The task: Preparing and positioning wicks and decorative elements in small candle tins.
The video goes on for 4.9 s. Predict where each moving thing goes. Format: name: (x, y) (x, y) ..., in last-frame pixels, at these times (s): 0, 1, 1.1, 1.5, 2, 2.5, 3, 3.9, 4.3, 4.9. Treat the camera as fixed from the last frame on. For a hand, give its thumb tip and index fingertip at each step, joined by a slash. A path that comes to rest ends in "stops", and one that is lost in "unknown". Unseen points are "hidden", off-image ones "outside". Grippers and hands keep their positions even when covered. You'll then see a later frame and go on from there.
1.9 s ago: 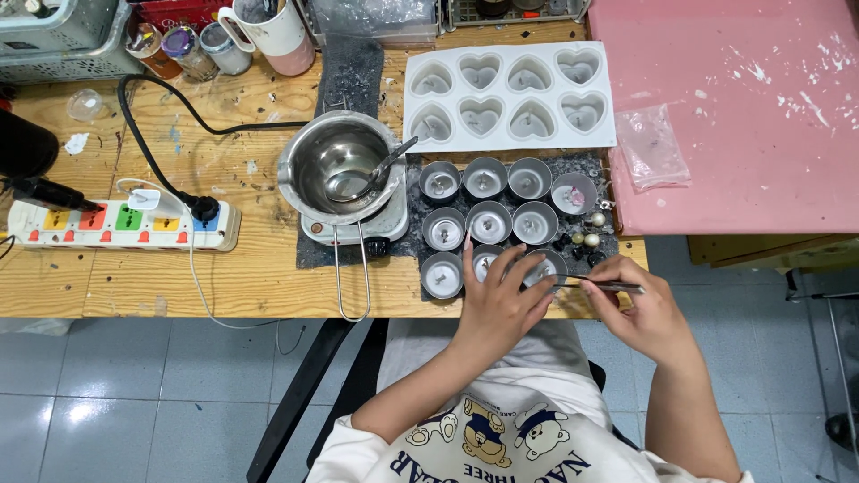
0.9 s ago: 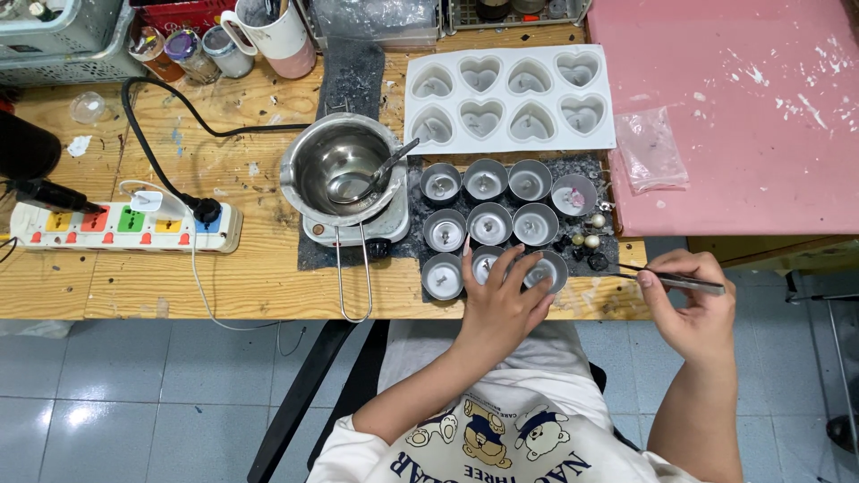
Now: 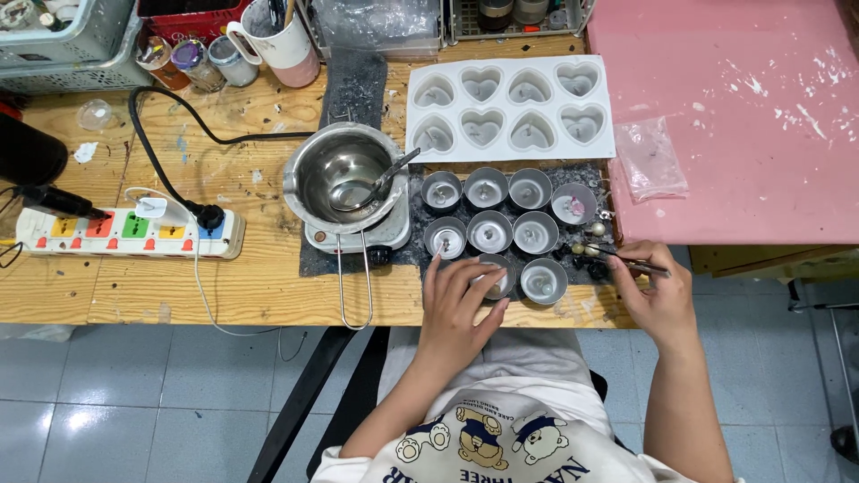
metal tweezers: (631, 262) (662, 149) (654, 122) (620, 107) (614, 102) (621, 101) (621, 102) (648, 96) stops
small yellow bead: (577, 248) (602, 137) (605, 114) (586, 105) hidden hidden hidden hidden hidden hidden
left hand: (504, 304)/(501, 272) (529, 240)/(515, 200) (540, 228)/(524, 185) (570, 168)/(572, 94) (575, 157)/(602, 79) (575, 154)/(599, 80) (573, 153)/(598, 84) (579, 154)/(595, 87) stops
right hand: (612, 261)/(625, 256) (647, 148)/(663, 145) (643, 120)/(657, 119) (608, 109)/(621, 104) (606, 106)/(618, 100) (610, 104)/(623, 98) (610, 105)/(625, 100) (638, 93)/(653, 95) (641, 91)/(656, 94) (644, 87)/(658, 91)

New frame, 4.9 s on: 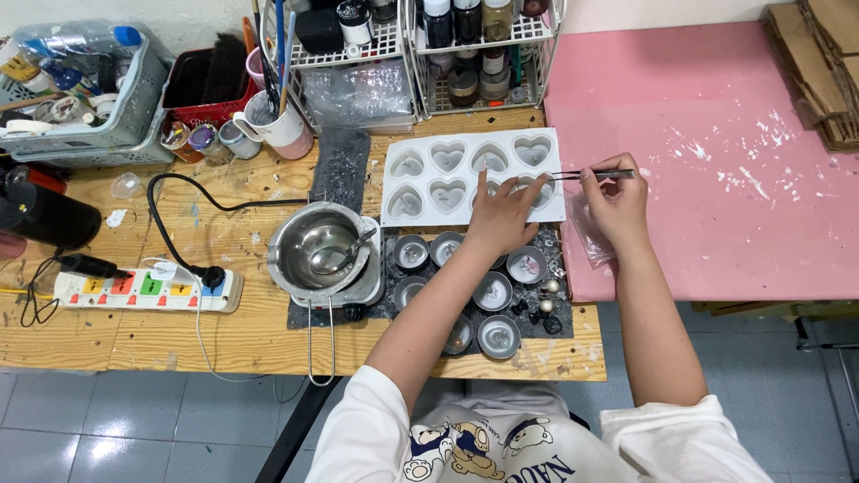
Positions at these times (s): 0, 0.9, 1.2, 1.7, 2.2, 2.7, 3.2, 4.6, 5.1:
metal tweezers: (592, 174) (581, 326) (576, 332) (565, 322) (582, 335) (523, 315) (546, 313) (558, 328) (564, 325)
left hand: (533, 229)/(544, 173) (492, 331)/(493, 309) (476, 342)/(478, 318) (469, 348)/(471, 325) (474, 356)/(460, 304) (499, 350)/(486, 303) (502, 345)/(492, 304) (501, 334)/(497, 310) (499, 331)/(495, 309)
right hand: (583, 170)/(597, 172) (573, 323)/(582, 319) (561, 328)/(572, 324) (552, 314)/(562, 314) (567, 327)/(581, 330) (512, 315)/(522, 309) (529, 316)/(540, 307) (541, 327)/(550, 320) (549, 326)/(560, 319)

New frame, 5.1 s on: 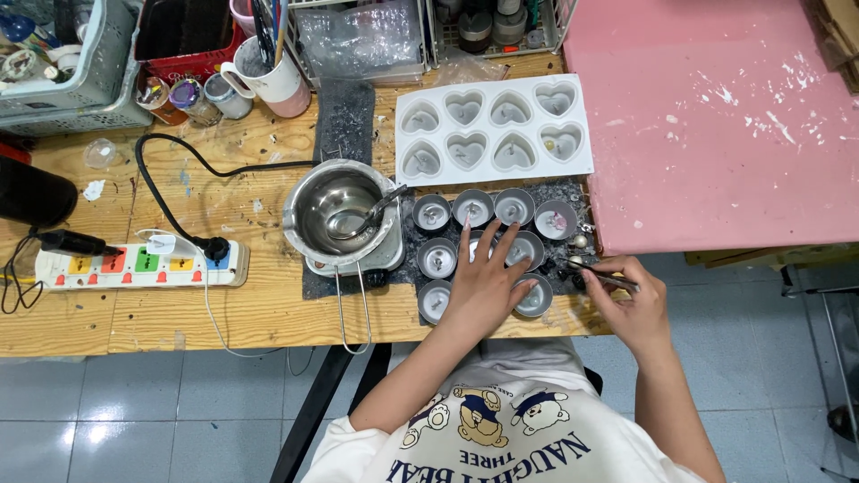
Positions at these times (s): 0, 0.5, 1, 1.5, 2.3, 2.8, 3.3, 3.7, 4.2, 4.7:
metal tweezers: (601, 275) (600, 271) (619, 267) (571, 262) (558, 262) (556, 262) (608, 264) (638, 296) (606, 287) (590, 309)
black bow charm: (550, 266) (550, 266) (550, 266) (522, 258) (516, 258) stops
small black ornament: (562, 274) (562, 274) (562, 274) (562, 274) (562, 274) (562, 274) (562, 274) (562, 274) (562, 274) (522, 292)
left hand: (535, 284)/(527, 262) (541, 291)/(533, 268) (515, 276)/(508, 243) (515, 281)/(507, 252) (524, 281)/(508, 260) (525, 280)/(508, 262) (525, 281)/(509, 256) (487, 286)/(485, 278) (447, 315)/(445, 290) (450, 333)/(426, 302)
right hand: (585, 277)/(597, 269) (585, 273)/(596, 266) (600, 263)/(606, 264) (559, 259)/(570, 258) (552, 260)/(563, 257) (546, 264)/(556, 258) (580, 260)/(593, 259) (622, 292)/(639, 287) (591, 288)/(601, 280) (574, 303)/(589, 301)

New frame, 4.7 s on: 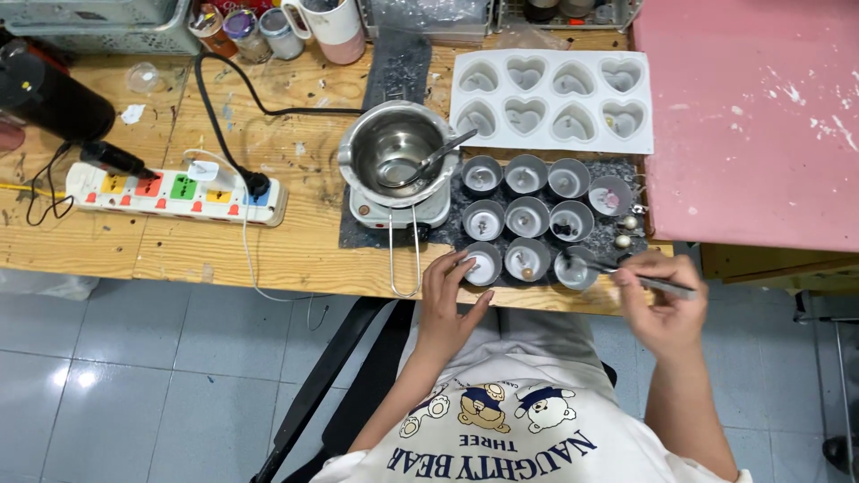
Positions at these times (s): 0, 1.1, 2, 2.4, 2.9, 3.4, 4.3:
metal tweezers: (642, 279) (519, 282) (518, 277) (522, 279) (525, 278) (520, 263) (525, 267)
small black ornament: (570, 259) (486, 268) (488, 270) (486, 264) stops
left hand: (490, 294)/(471, 260) (491, 289)/(480, 261) (492, 289)/(485, 260) (492, 288)/(480, 248) (491, 287)/(468, 244) stops
right hand: (624, 273)/(641, 272) (505, 285)/(515, 277) (507, 284)/(518, 275) (508, 284)/(519, 274) (511, 284)/(519, 275) (510, 276)/(518, 261) (510, 269)/(521, 263)

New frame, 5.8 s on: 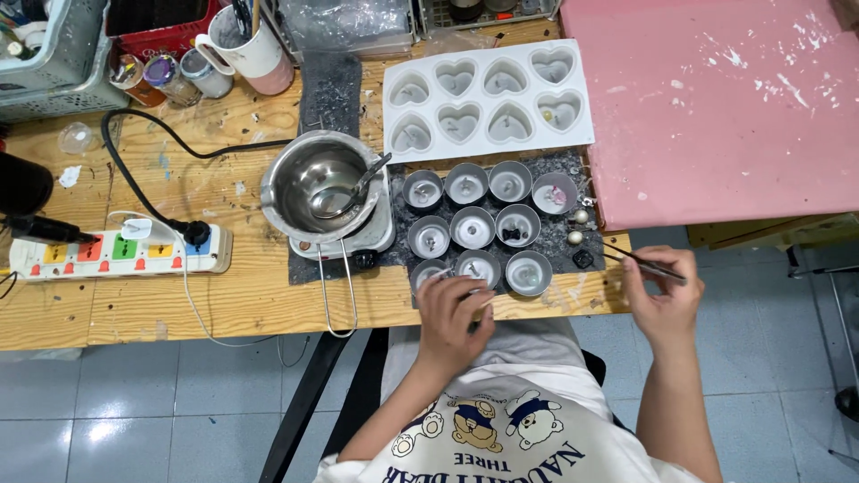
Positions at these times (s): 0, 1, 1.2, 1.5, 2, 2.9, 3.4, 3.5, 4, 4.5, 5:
metal tweezers: (644, 264) (634, 257) (617, 247) (626, 250) (625, 254) (537, 116) (539, 111) (539, 110) (541, 113) (540, 113) (564, 100)
small silver charm: hidden hidden (577, 231) (579, 226) (556, 224) (506, 136) stops
left hand: (489, 309)/(488, 294) (527, 278)/(525, 255) (517, 276)/(513, 253) (496, 284)/(493, 265) (468, 291)/(461, 269) (493, 195)/(482, 163) (493, 156)/(497, 132) (494, 155)/(497, 132) (494, 149)/(496, 129) (495, 150)/(497, 133) (497, 144)/(504, 117)
right hand: (628, 259)/(648, 256) (621, 252)/(637, 254) (606, 245)/(622, 243) (612, 245)/(627, 248) (611, 245)/(637, 246) (529, 119)/(549, 104) (529, 117)/(551, 100) (530, 115)/(552, 99) (532, 119)/(549, 104) (531, 119)/(548, 103) (549, 109)/(568, 96)

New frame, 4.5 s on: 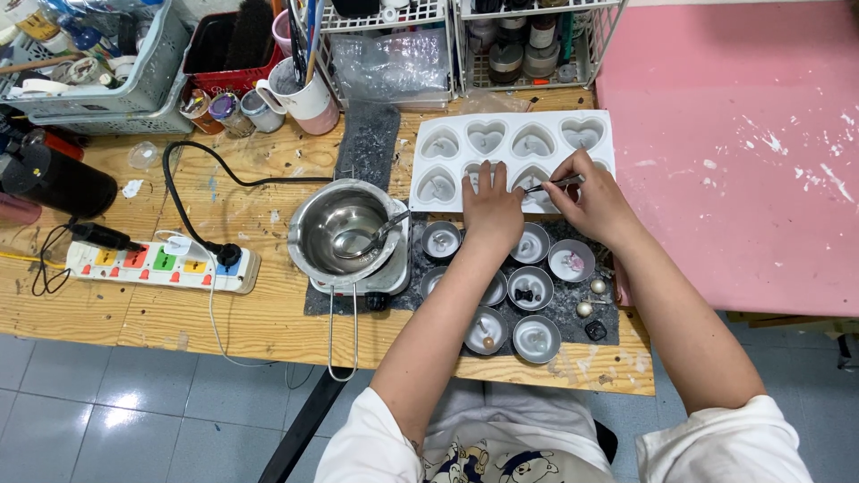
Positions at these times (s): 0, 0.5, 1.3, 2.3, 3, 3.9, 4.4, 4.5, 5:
metal tweezers: (553, 184) (577, 175) (725, 376) (637, 315) (633, 314) (578, 180) (522, 156) stops
black rose charm: (595, 330) (595, 330) hidden (575, 284) (585, 287) (524, 188) (494, 182) stops
left hand: (510, 210)/(515, 193) (512, 206)/(522, 181) (584, 345)/(585, 337) (490, 314)/(491, 281) (524, 366)/(521, 313) (510, 245)/(474, 208) (486, 228)/(471, 189) stops
right hand: (544, 188)/(562, 175) (562, 181)/(581, 172) (715, 364)/(744, 380) (639, 309)/(660, 316) (638, 309)/(651, 319) (572, 178)/(607, 166) (515, 155)/(541, 140) stops

